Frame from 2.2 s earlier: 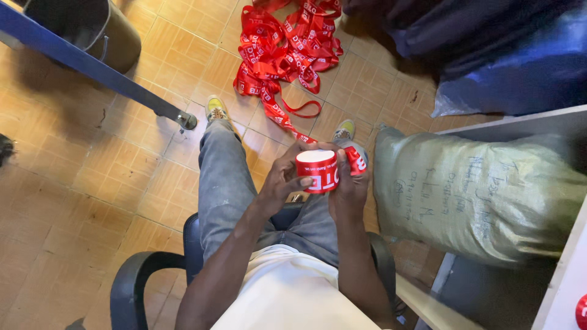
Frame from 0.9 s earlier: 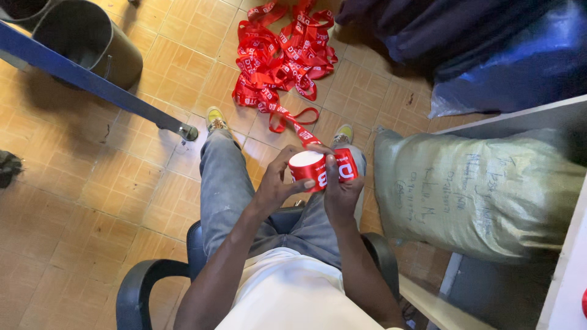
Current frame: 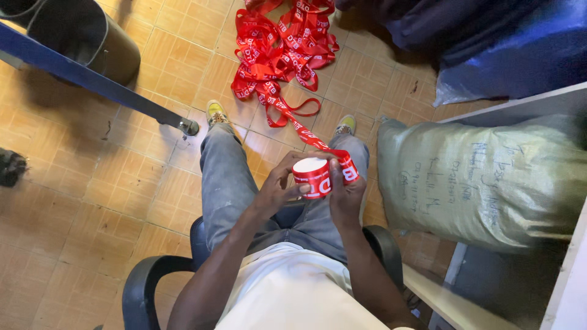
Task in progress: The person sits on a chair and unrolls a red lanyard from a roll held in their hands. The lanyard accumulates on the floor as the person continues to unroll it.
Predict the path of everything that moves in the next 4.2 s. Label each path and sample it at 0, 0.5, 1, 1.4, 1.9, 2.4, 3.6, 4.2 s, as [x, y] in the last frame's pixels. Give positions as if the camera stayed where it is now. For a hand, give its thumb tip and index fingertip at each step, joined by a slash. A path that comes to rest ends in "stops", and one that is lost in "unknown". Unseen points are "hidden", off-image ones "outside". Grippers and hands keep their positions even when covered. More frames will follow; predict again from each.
red printed lanyard roll with white core: [312, 177] [313, 179] [310, 188] [310, 190] [313, 188] [312, 188] [316, 197] [332, 224]
left hand: [314, 191]/[319, 164] [318, 191]/[322, 166] [312, 209]/[318, 176] [312, 208]/[317, 173] [311, 204]/[319, 173] [314, 210]/[315, 178] [325, 222]/[318, 186] [339, 251]/[338, 213]
right hand: [334, 168]/[322, 163] [331, 161]/[317, 155] [320, 163]/[308, 160] [331, 170]/[317, 173] [330, 162]/[310, 160] [329, 169]/[314, 168] [332, 169]/[313, 168] [332, 181]/[327, 176]

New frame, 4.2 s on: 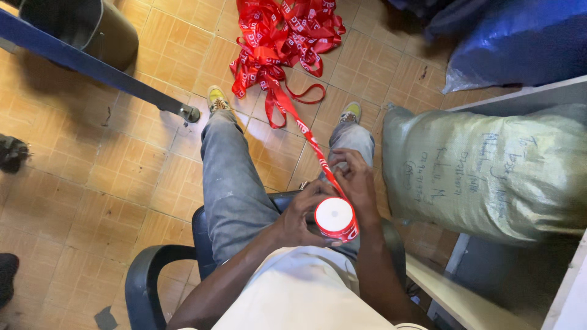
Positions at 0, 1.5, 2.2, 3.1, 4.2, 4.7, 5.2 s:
red printed lanyard roll with white core: [336, 218] [346, 173] [344, 176] [304, 159] [312, 194] [312, 189] [307, 191]
left hand: [342, 246]/[342, 207] [342, 210]/[331, 183] [322, 190]/[326, 147] [311, 180]/[310, 137] [296, 202]/[325, 188] [306, 208]/[315, 166] [309, 216]/[297, 172]
right hand: [336, 171]/[330, 166] [331, 187]/[358, 155] [337, 184]/[334, 179] [365, 159]/[364, 146] [316, 205]/[300, 189] [314, 202]/[312, 180] [303, 209]/[308, 195]

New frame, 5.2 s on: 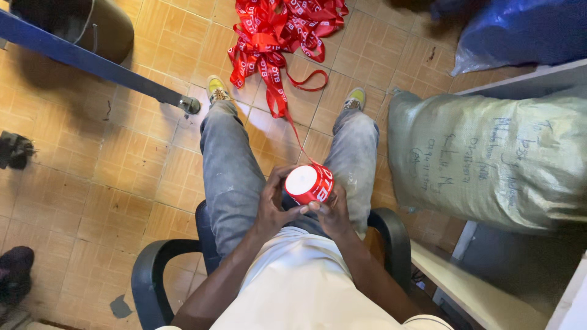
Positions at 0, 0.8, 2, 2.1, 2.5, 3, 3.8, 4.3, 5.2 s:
red printed lanyard roll with white core: [308, 184] [301, 191] [308, 184] [305, 187] [308, 185] [303, 188] [304, 171] [310, 174] [303, 185]
left hand: [310, 212]/[297, 166] [308, 212]/[300, 178] [321, 205]/[309, 172] [321, 208]/[310, 176] [308, 210]/[310, 165] [309, 212]/[314, 169] [314, 192]/[305, 161] [317, 198]/[311, 162] [307, 207]/[305, 169]
right hand: [305, 203]/[310, 187] [296, 202]/[307, 169] [324, 179]/[319, 169] [326, 175]/[320, 169] [325, 170]/[316, 163] [314, 167]/[303, 159] [320, 164]/[314, 153] [334, 169]/[325, 161] [318, 165]/[307, 162]

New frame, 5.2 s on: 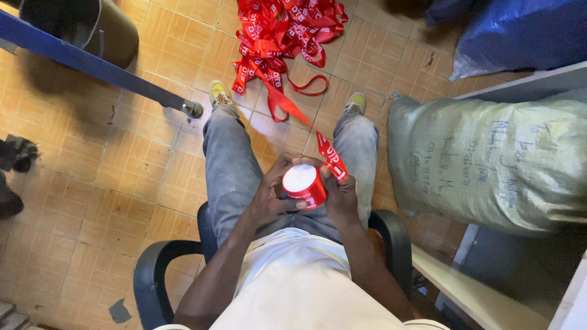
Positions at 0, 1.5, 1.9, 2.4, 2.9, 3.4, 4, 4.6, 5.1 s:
red printed lanyard roll with white core: [304, 185] [304, 180] [307, 181] [300, 177] [306, 177] [311, 173] [314, 164] [293, 168] [286, 177]
left hand: [307, 206]/[305, 170] [311, 198]/[306, 169] [323, 201]/[312, 168] [314, 186]/[305, 163] [306, 182]/[304, 167] [300, 180]/[304, 163] [303, 186]/[288, 158] [301, 187]/[294, 154] [288, 186]/[286, 161]
right hand: [318, 165]/[307, 162] [318, 163]/[309, 159] [322, 158]/[311, 155] [314, 175]/[308, 156] [301, 192]/[320, 163] [297, 189]/[326, 160] [304, 176]/[316, 146] [308, 178]/[313, 150] [320, 179]/[286, 174]

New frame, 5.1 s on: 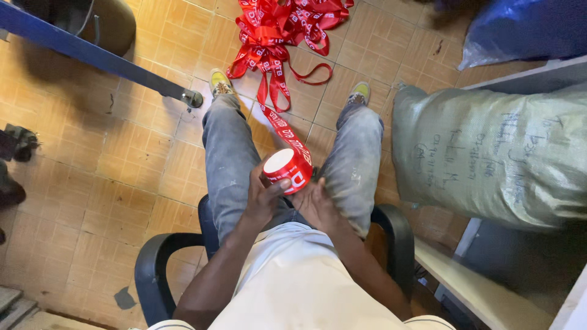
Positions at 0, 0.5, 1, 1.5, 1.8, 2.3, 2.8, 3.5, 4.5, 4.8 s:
red printed lanyard roll with white core: [287, 171] [299, 183] [309, 178] [311, 182] [312, 171] [315, 169] [320, 167] [313, 169] [322, 165] [319, 177]
left hand: [290, 180]/[288, 154] [308, 196]/[301, 165] [316, 190]/[313, 156] [314, 203]/[320, 165] [322, 190]/[314, 164] [319, 190]/[316, 161] [320, 189]/[318, 158] [324, 186]/[318, 157] [326, 187]/[322, 153] [321, 201]/[326, 160]
right hand: [323, 173]/[287, 168] [316, 162]/[309, 154] [329, 166]/[320, 163] [320, 156]/[311, 156] [328, 162]/[324, 156] [329, 159]/[325, 152] [345, 164]/[337, 162] [330, 158]/[325, 152] [339, 156]/[331, 148] [337, 156]/[320, 151]

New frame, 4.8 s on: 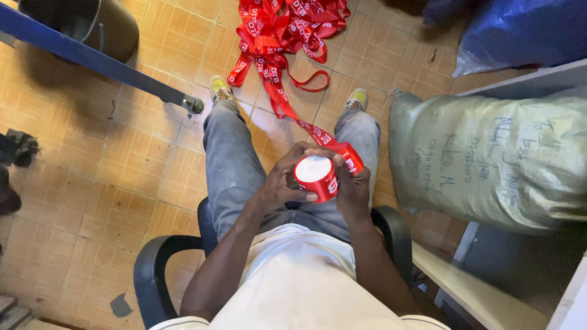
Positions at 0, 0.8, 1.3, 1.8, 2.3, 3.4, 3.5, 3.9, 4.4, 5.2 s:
red printed lanyard roll with white core: [316, 177] [320, 160] [320, 163] [314, 169] [312, 172] [317, 174] [317, 176] [312, 168] [311, 165] [314, 178]
left hand: [319, 200]/[323, 160] [324, 179]/[319, 150] [318, 177]/[320, 152] [313, 188]/[314, 149] [314, 196]/[321, 153] [319, 199]/[320, 158] [316, 200]/[322, 160] [326, 188]/[318, 153] [325, 185]/[319, 151] [312, 199]/[319, 161]
right hand: [334, 156]/[318, 151] [336, 152]/[329, 144] [338, 144]/[325, 141] [338, 156]/[328, 152] [332, 155]/[321, 152] [334, 148]/[317, 146] [331, 149]/[317, 146] [332, 159]/[321, 148] [327, 153]/[320, 148] [327, 149]/[311, 148]

